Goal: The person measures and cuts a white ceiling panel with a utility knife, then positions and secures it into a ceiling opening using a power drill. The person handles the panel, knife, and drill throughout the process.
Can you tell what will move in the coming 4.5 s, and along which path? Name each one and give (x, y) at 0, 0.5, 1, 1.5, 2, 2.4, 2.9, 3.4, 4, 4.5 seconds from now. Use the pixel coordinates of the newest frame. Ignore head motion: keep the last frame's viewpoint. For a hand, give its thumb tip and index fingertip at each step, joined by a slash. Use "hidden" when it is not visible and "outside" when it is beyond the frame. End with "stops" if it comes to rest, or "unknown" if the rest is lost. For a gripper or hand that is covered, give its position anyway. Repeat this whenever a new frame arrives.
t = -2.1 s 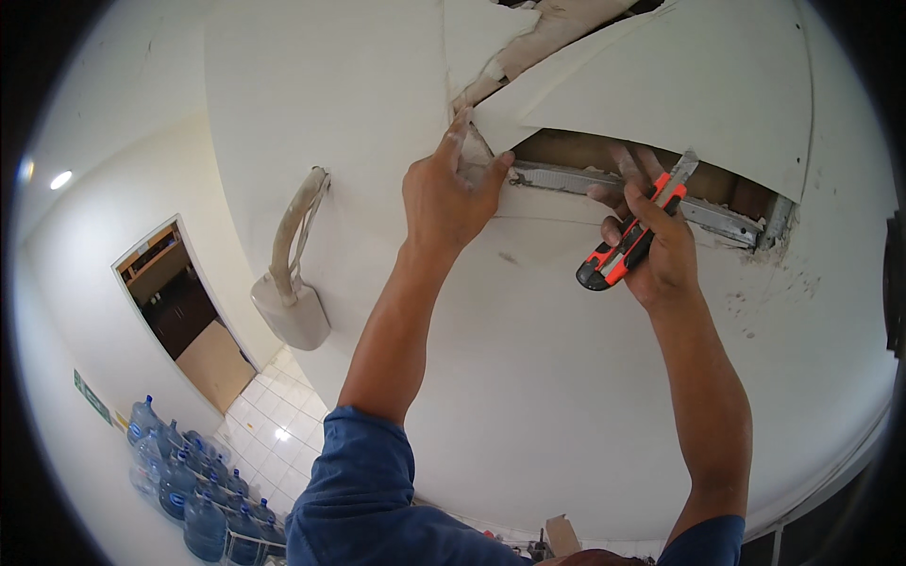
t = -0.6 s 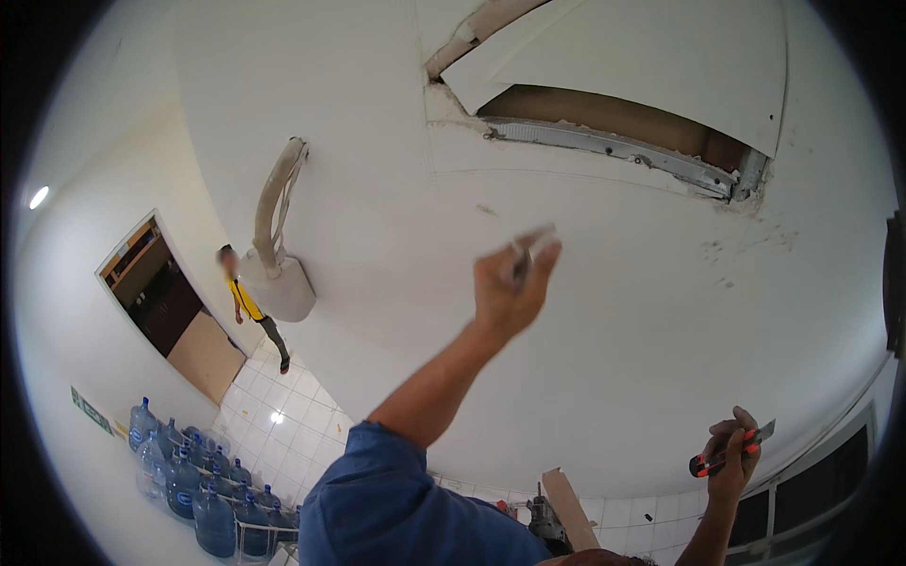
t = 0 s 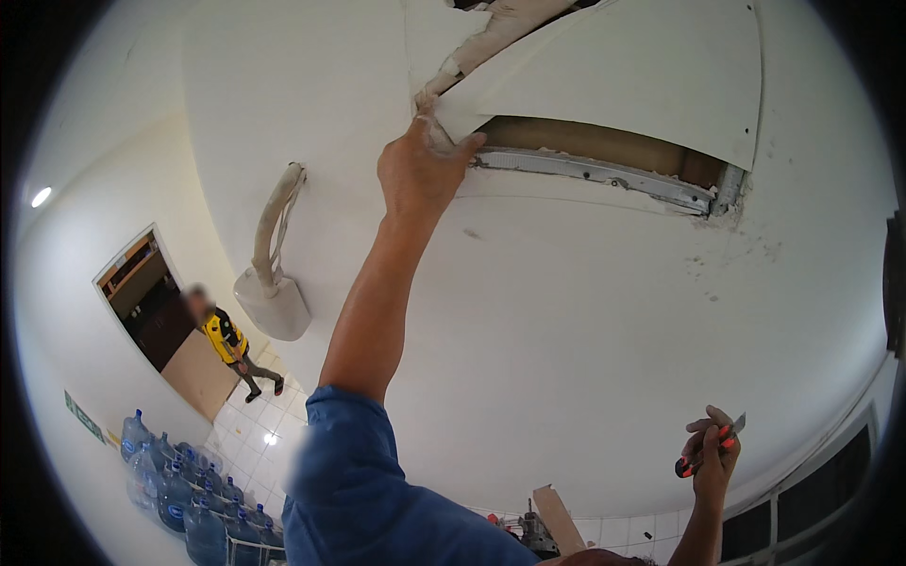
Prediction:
orange and black utility knife: (709, 449) (714, 357) (717, 290) (734, 341) (735, 362) (735, 369) (740, 396) (655, 522) (576, 563) (637, 510)
white drywall panel strip: (558, 521) (558, 521) (558, 521) (558, 521) (558, 521) (558, 521) (558, 521) (558, 521) (578, 517) (625, 470)
left hand: (480, 141)/(425, 107) (487, 138)/(431, 110) (479, 138)/(426, 108) (481, 136)/(427, 111) (484, 137)/(438, 107) (485, 120)/(477, 101) (485, 122)/(458, 108) unknown
right hand: (714, 425)/(708, 409) (705, 336)/(696, 318) (705, 259)/(693, 247) (730, 308)/(718, 296) (733, 332)/(722, 317) (733, 339)/(723, 325) (737, 373)/(732, 356) (636, 521)/(639, 515) outside/(578, 550) (632, 524)/(601, 508)

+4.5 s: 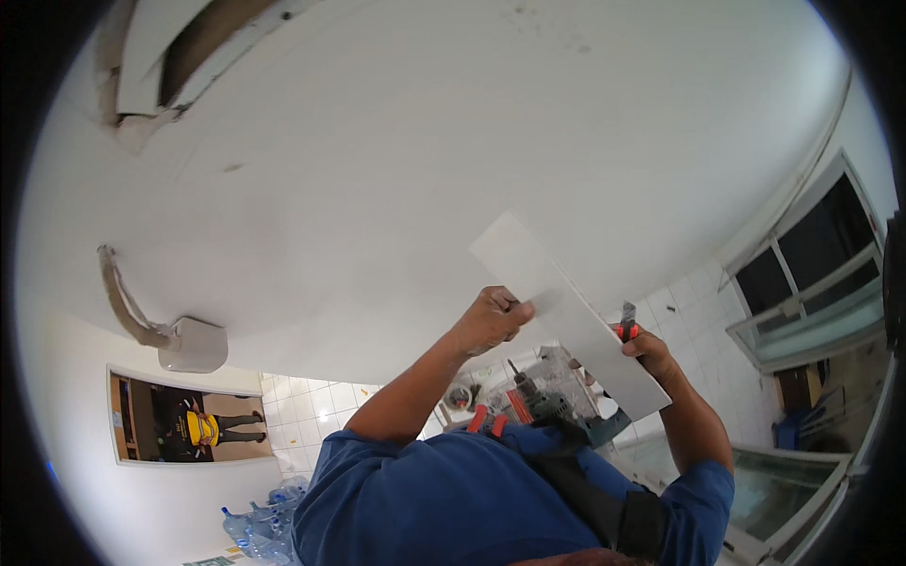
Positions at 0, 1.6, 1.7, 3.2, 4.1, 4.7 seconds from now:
orange and black utility knife: (627, 330) outside outside outside outside outside
white drywall panel strip: (569, 314) (387, 53) (366, 59) outside outside outside
left hand: (526, 296)/(512, 317) (405, 74)/(407, 136) (367, 64)/(374, 130) (264, 30)/(294, 76) (184, 106)/(181, 103) (181, 90)/(183, 102)
right hand: (628, 352)/(587, 340) outside outside outside outside outside

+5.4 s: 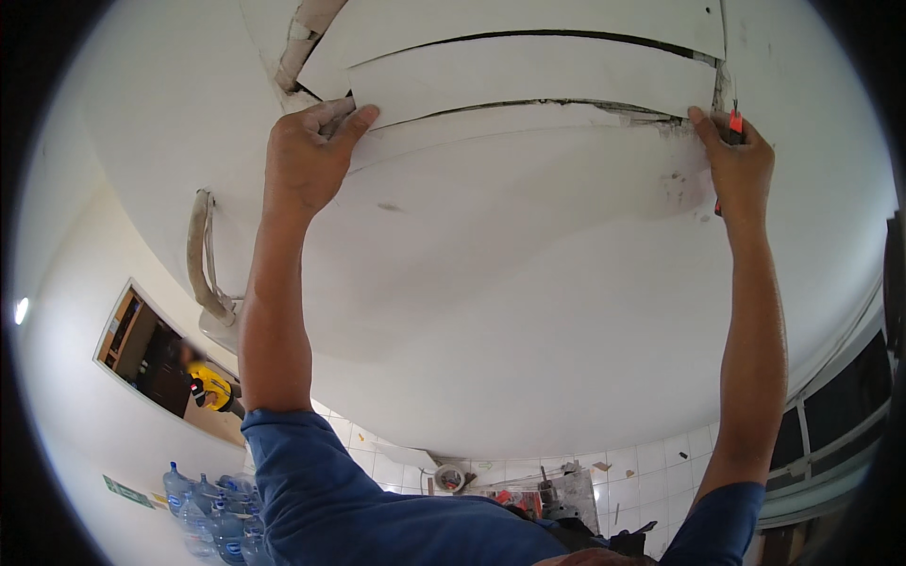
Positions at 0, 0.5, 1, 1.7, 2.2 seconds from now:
left hand: (374, 109)/(343, 109) (385, 104)/(342, 107) (374, 99)/(342, 113) (375, 116)/(333, 115) (373, 127)/(345, 118)

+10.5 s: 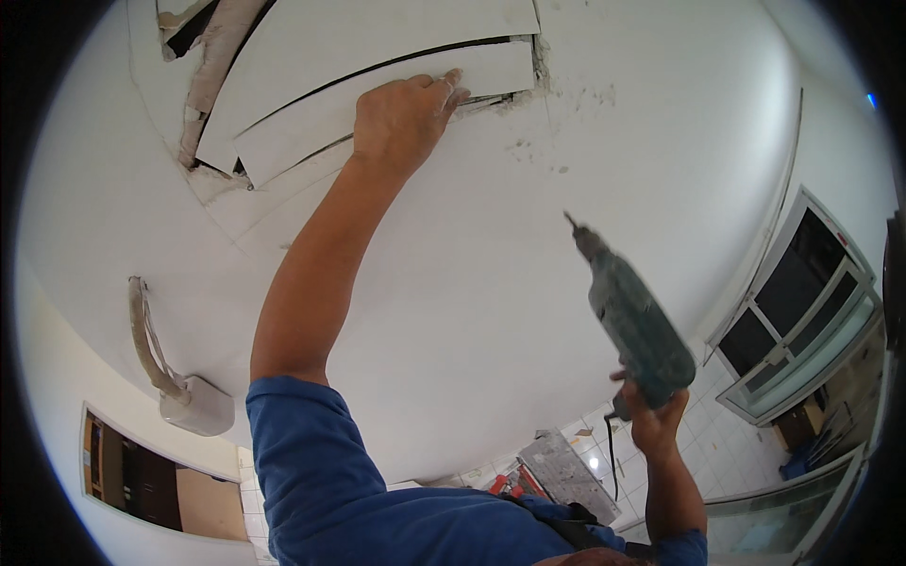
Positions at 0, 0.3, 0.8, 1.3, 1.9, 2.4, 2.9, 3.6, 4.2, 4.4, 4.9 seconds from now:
white drywall panel strip: (361, 108) (363, 99) (365, 98) (375, 96) stops
teal corded power drill: (637, 325) (634, 217) (605, 180) (605, 173) (605, 175) (607, 173) (611, 168) (605, 168) (616, 179) (614, 180) (626, 189)
left hand: (463, 95)/(454, 76) (462, 96)/(452, 77) (461, 96)/(451, 78) (517, 303)/(533, 289) (537, 335)/(552, 336) (545, 329)/(565, 338) (567, 363)/(576, 368) (564, 366)/(576, 376) (473, 61)/(498, 66) (500, 54)/(518, 60) (499, 60)/(514, 67)
right hand: (626, 383)/(629, 368) (629, 275)/(624, 259) (604, 234)/(599, 232) (606, 224)/(600, 228) (623, 226)/(625, 207) (625, 228)/(627, 208) (623, 225)/(624, 208) (622, 225)/(621, 214) (636, 220)/(621, 212) (636, 220)/(616, 213) (629, 245)/(616, 229)

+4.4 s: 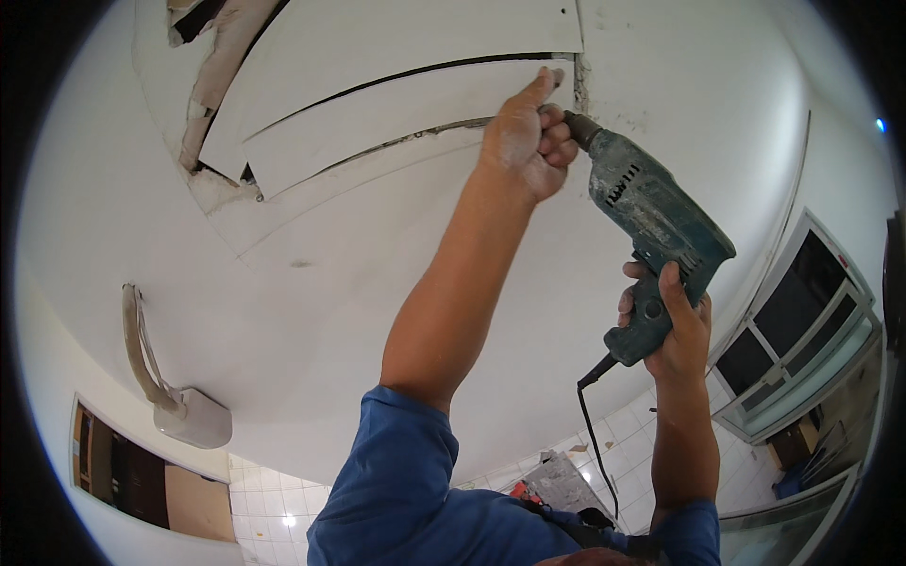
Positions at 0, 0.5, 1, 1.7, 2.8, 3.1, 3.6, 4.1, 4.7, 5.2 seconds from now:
teal corded power drill: (655, 219) (665, 229) (665, 228) (660, 232) (678, 219) (690, 193) (697, 184) (690, 181) (692, 183) (682, 177)
small black screw: hidden (540, 91) (544, 94) (549, 104) (564, 97) (565, 92) stops
left hand: (540, 71)/(557, 79) (535, 77)/(548, 85) (537, 80)/(552, 94) (550, 84)/(561, 103) (532, 92)/(566, 113) stops
right hand: (673, 261)/(649, 249) (665, 287)/(648, 266) (669, 288)/(649, 265) (642, 304)/(644, 281) (666, 283)/(664, 280) (676, 262)/(690, 261) (687, 258)/(702, 254) (679, 251)/(699, 254) (679, 252)/(693, 250) (673, 245)/(692, 237)

